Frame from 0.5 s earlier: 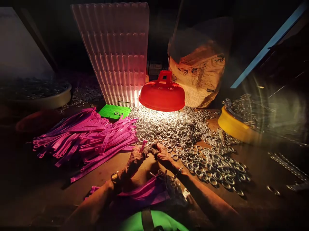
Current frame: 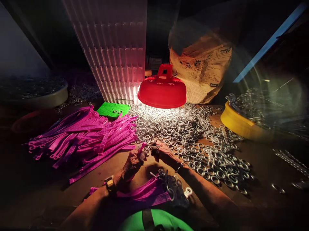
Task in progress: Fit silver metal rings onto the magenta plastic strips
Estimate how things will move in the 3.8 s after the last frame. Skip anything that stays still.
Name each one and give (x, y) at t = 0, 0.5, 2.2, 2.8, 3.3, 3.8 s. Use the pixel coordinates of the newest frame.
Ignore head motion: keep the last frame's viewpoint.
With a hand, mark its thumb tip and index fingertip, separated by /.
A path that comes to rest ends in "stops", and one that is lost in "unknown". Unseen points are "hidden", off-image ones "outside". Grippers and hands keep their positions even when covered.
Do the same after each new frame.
magenta plastic strip: (142, 149) (144, 151) (137, 154) (138, 168) (141, 174) (139, 170)
left hand: (148, 153)/(150, 152) (150, 153)/(147, 160) (143, 155)/(142, 160) (145, 147)/(142, 151) (151, 153)/(145, 159) (151, 145)/(148, 152)
right hand: (152, 149)/(151, 149) (153, 156)/(150, 155) (146, 155)/(145, 157) (148, 143)/(148, 143) unknown

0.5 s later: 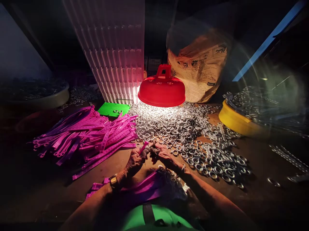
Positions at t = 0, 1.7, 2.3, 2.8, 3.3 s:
magenta plastic strip: (144, 148) (137, 151) (138, 164) (141, 170) (139, 166)
left hand: (149, 150)/(147, 156) (143, 152)/(142, 157) (145, 144)/(142, 148) (151, 149)/(145, 155) (150, 142)/(147, 149)
right hand: (152, 152)/(149, 152) (146, 152)/(144, 153) (148, 141)/(148, 141) unknown

